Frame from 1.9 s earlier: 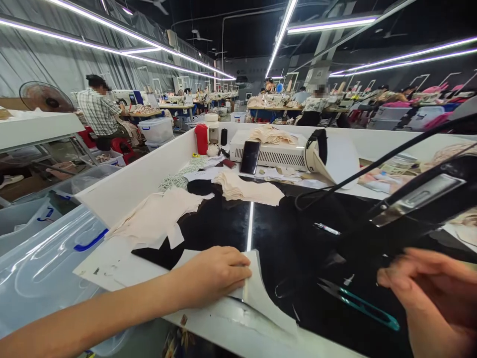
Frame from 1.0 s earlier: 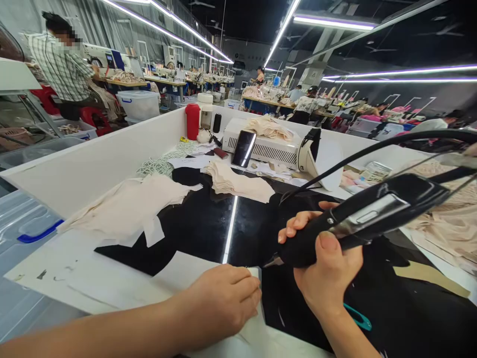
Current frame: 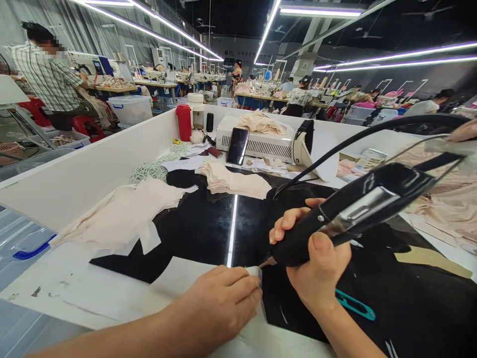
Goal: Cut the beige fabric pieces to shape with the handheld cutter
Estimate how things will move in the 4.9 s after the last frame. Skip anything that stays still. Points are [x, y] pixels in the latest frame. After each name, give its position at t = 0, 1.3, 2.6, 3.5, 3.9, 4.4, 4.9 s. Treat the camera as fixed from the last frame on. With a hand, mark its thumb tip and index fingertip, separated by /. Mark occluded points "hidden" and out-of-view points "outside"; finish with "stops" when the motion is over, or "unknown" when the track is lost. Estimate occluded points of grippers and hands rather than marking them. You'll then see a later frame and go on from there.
black handheld electric cutter: [349, 214] [359, 211] [347, 211] [374, 226] [396, 257] [370, 235] [371, 234]
beige fabric piece: [195, 275] [195, 274] [194, 273] [218, 272] [191, 261] stops
left hand: [259, 303]/[262, 293] [261, 301]/[259, 286] [261, 300]/[261, 285] [221, 264]/[229, 250] [249, 314]/[253, 298] [245, 310]/[247, 293] [252, 313]/[252, 291]
right hand: [312, 228]/[307, 206] [319, 224]/[314, 202] [304, 224]/[302, 205] [319, 240]/[328, 215] [335, 281]/[336, 240] [317, 253]/[323, 223] [313, 252]/[323, 222]

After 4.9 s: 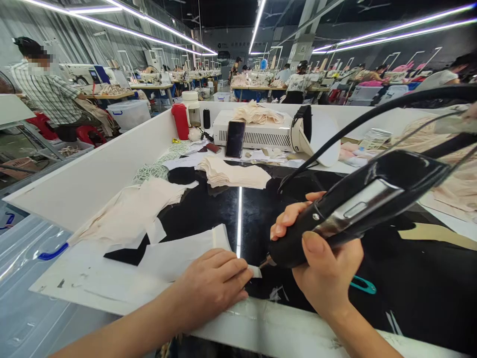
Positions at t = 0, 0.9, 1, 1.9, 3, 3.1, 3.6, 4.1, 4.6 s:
black handheld electric cutter: [354, 207] [347, 207] [348, 207] [354, 214] [320, 200] [330, 199] [340, 205] [331, 212] [346, 215]
left hand: [254, 292]/[254, 274] [252, 291]/[253, 272] [252, 291]/[253, 271] [247, 287]/[249, 272] [243, 284]/[246, 268] [243, 284]/[245, 269] [241, 281]/[245, 268] stops
right hand: [299, 227]/[310, 201] [295, 223]/[307, 201] [297, 223]/[309, 200] [298, 228]/[311, 207] [277, 212]/[290, 195] [283, 212]/[297, 194] [291, 216]/[304, 199] [285, 226]/[294, 204] [296, 227]/[305, 204]

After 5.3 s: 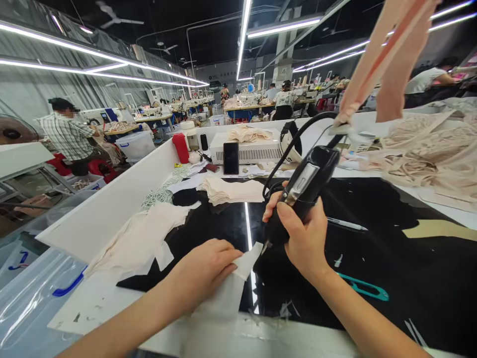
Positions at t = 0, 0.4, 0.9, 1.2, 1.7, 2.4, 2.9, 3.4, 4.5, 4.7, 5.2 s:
black handheld electric cutter: [302, 194] [291, 196] [277, 198] [279, 200] [275, 209] [298, 201] [324, 203] [303, 205] [307, 228] [303, 230] [273, 187]
beige fabric piece: [227, 293] [220, 290] [218, 289] [217, 291] [217, 292] [217, 303] [212, 292] [234, 286] [238, 297] [237, 298] [237, 292]
left hand: [236, 267]/[245, 262] [242, 279]/[256, 253] [239, 281]/[249, 257] [239, 281]/[253, 255] [236, 280]/[255, 252] [225, 270]/[227, 268] [219, 275]/[230, 267] [239, 292]/[245, 281] [238, 274]/[241, 266] [238, 275]/[241, 267] [236, 271]/[241, 266]
right hand: [273, 201]/[283, 196] [264, 205]/[275, 201] [252, 208]/[263, 203] [252, 211]/[262, 205] [246, 222]/[254, 210] [265, 212]/[275, 207] [287, 220]/[294, 211] [273, 219]/[278, 205] [282, 232]/[292, 211] [286, 235]/[292, 211] [244, 203]/[256, 191]

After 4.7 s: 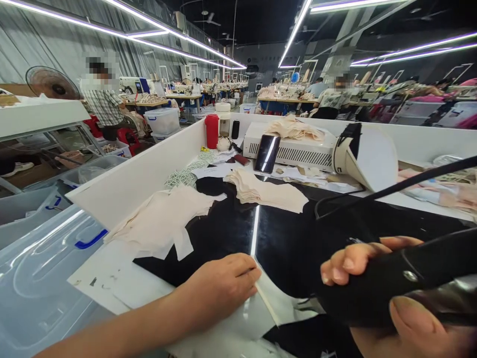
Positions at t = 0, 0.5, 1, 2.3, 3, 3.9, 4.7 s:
black handheld electric cutter: [417, 288] [365, 207] [354, 208] [362, 219] [388, 227] [402, 239] outside
beige fabric piece: [253, 311] [257, 308] [255, 306] [255, 307] [260, 312] [258, 307] [259, 294]
left hand: [258, 286]/[261, 278] [260, 284]/[264, 278] [261, 285]/[263, 281] [255, 285]/[262, 277] [266, 293]/[270, 290] [258, 295]/[268, 290] [280, 315]/[286, 307]
right hand: [387, 287]/[382, 246] [310, 218]/[321, 203] [301, 219]/[313, 202] [308, 225]/[319, 210] [323, 236]/[334, 217] [337, 244]/[348, 225] [404, 282]/[416, 252]

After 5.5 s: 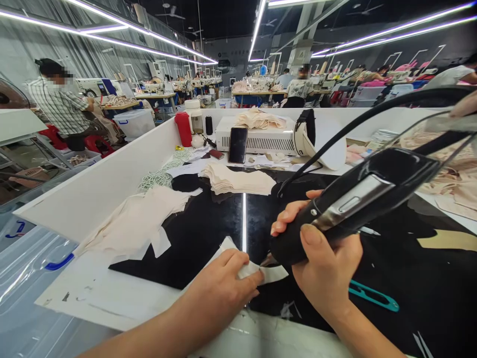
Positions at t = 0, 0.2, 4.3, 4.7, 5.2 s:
black handheld electric cutter: [350, 204] [345, 204] [410, 181] stops
beige fabric piece: [240, 273] [240, 273] outside outside outside
left hand: [254, 290]/[263, 277] [256, 290]/[263, 277] [233, 347]/[209, 338] [230, 346]/[211, 342] [228, 355]/[214, 352]

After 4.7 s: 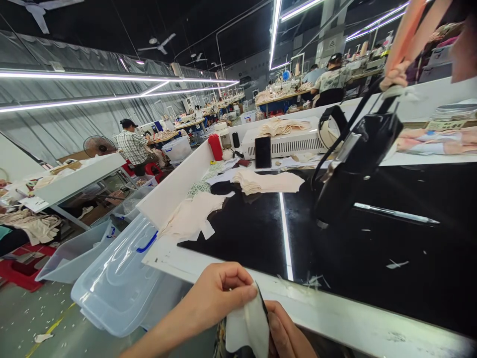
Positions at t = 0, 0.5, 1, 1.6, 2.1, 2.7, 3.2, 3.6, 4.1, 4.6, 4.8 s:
beige fabric piece: [247, 323] [248, 331] [241, 319] [263, 301] [267, 265] [271, 193] [273, 185] [267, 180] stops
teal thread snips: hidden hidden [350, 281] [394, 264] stops
left hand: [264, 290]/[252, 296] [264, 300]/[254, 303] [257, 280]/[244, 286] [264, 255]/[253, 265] [260, 260]/[267, 267] [256, 175]/[253, 186] [254, 174]/[251, 175] [248, 201]/[252, 203] [269, 283]/[287, 281] outside [278, 344]/outside

